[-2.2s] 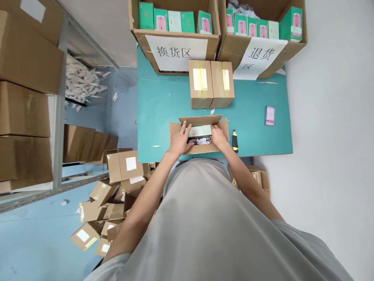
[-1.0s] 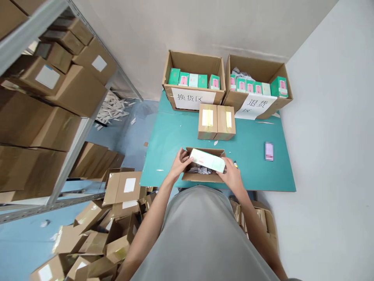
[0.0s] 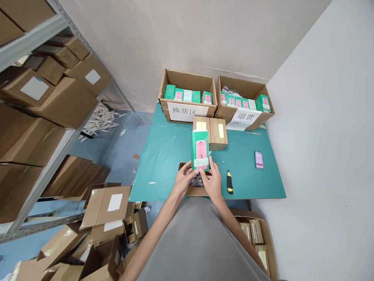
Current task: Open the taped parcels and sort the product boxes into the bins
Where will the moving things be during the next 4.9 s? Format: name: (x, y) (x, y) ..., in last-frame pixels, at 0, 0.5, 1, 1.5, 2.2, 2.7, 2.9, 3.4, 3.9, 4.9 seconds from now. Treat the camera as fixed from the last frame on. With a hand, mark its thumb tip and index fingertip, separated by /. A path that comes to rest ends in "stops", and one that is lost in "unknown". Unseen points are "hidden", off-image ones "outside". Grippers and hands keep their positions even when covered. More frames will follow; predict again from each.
green and pink product box: (200, 151) (194, 154) (181, 165) (184, 170) (211, 172) (210, 169) (210, 169) (215, 169) (215, 166) (219, 165)
left hand: (199, 170)/(194, 161) (188, 173)/(186, 167) (175, 183)/(172, 176) (171, 187)/(174, 182) (203, 189)/(200, 182) (203, 186)/(202, 179) (208, 186)/(201, 181) (205, 182)/(209, 179) (213, 182)/(207, 177) (214, 182)/(209, 178)
right hand: (201, 169)/(208, 155) (194, 170)/(203, 157) (187, 155)/(196, 143) (194, 153)/(194, 151) (215, 157)/(216, 153) (218, 154)/(215, 152) (215, 155)/(216, 151) (222, 154)/(221, 151) (220, 154)/(221, 150) (226, 152)/(225, 149)

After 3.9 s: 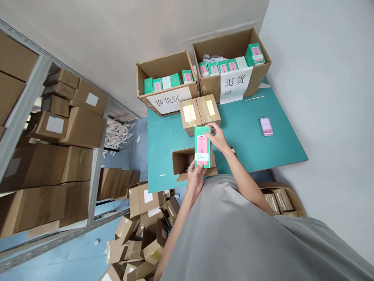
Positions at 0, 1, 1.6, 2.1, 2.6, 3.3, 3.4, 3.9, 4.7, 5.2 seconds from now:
green and pink product box: (202, 147) (206, 145) (207, 144) (205, 144) (204, 144) (204, 144) (204, 144) (205, 145) (199, 146) (186, 160)
left hand: (203, 163)/(199, 159) (204, 162)/(201, 160) (196, 159)/(205, 160) (202, 162)/(200, 159) (202, 162)/(198, 158) (199, 160)/(200, 155) (201, 161)/(199, 156) (208, 163)/(196, 158) (190, 157)/(192, 155) unknown
right hand: (204, 133)/(206, 128) (210, 128)/(211, 126) (211, 130)/(213, 125) (211, 130)/(212, 126) (206, 132)/(209, 126) (207, 131)/(210, 125) (206, 132)/(209, 126) (212, 133)/(211, 129) (204, 137)/(200, 132) (191, 185)/(184, 192)

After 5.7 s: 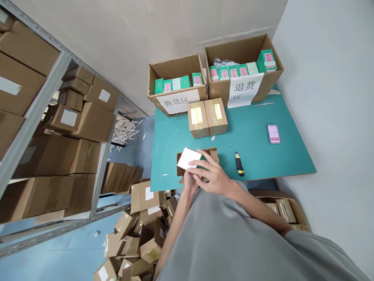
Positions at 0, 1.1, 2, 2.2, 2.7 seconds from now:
green and pink product box: (189, 160) (205, 150) (219, 139) (216, 136) (209, 113)
left hand: (194, 167)/(197, 163) (205, 141)/(197, 135) (222, 154)/(211, 142) (220, 150)/(211, 140) (209, 126)/(204, 119)
right hand: (196, 174)/(185, 172) (212, 149)/(207, 155) unknown

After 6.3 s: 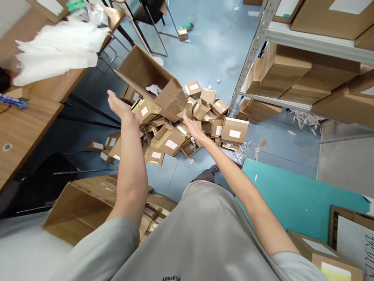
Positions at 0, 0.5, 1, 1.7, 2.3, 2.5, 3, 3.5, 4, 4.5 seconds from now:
taped cardboard parcel with white labels: outside outside outside outside outside outside outside (269, 222) (260, 215) (273, 225)
left hand: (123, 90)/(133, 93) (211, 147)/(208, 145) (262, 163)/(260, 165) (279, 235)/(279, 238) (260, 246)/(261, 246) (263, 248)/(263, 247) (266, 232)/(273, 228) unknown
right hand: (184, 115)/(180, 115) (220, 157)/(219, 160) (260, 202)/(257, 199) (281, 261)/(276, 267) (306, 276)/outside outside (250, 278)/outside (246, 229)/(266, 228) (242, 219)/(251, 232) (257, 232)/(257, 232)

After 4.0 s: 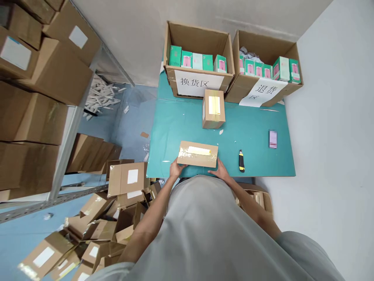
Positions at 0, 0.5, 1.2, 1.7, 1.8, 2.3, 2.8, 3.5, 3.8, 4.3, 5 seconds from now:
taped cardboard parcel with white labels: (198, 155) (200, 146) (202, 150) (204, 147) (204, 147) (202, 154) (201, 155) (204, 151) (203, 153) stops
left hand: (187, 164)/(184, 159) (186, 154)/(183, 151) (190, 166)/(186, 158) (187, 157)/(187, 156) (186, 154)/(186, 153) (182, 153)/(183, 156) (184, 166)/(184, 159) (188, 152)/(186, 156) (183, 157)/(185, 161) (187, 165)/(185, 162) (182, 150)/(181, 152)
right hand: (206, 170)/(215, 156) (209, 158)/(211, 154) (210, 164)/(213, 158) (217, 153)/(217, 156) (219, 150)/(219, 155) (218, 151)/(218, 160) (214, 166)/(214, 159) (216, 152)/(221, 161) (221, 156)/(219, 163) (216, 162)/(218, 167) (218, 153)/(217, 156)

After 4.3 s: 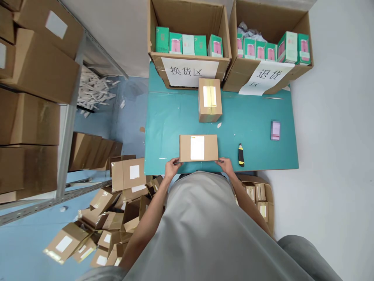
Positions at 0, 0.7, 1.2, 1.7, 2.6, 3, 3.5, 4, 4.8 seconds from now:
taped cardboard parcel with white labels: (199, 148) (196, 149) (195, 149) (208, 148) (207, 149) (194, 150) (177, 150) (174, 150) (195, 150)
left hand: (183, 161)/(182, 159) (177, 148)/(176, 149) (177, 149)/(177, 150) (204, 148)/(202, 148) (201, 148)/(199, 150) (175, 149)/(175, 151) (157, 151)/(158, 153) (157, 151)/(157, 152) (179, 150)/(175, 150)
right hand: (213, 158)/(216, 163) (215, 149)/(214, 151) (214, 149)/(214, 152) unknown

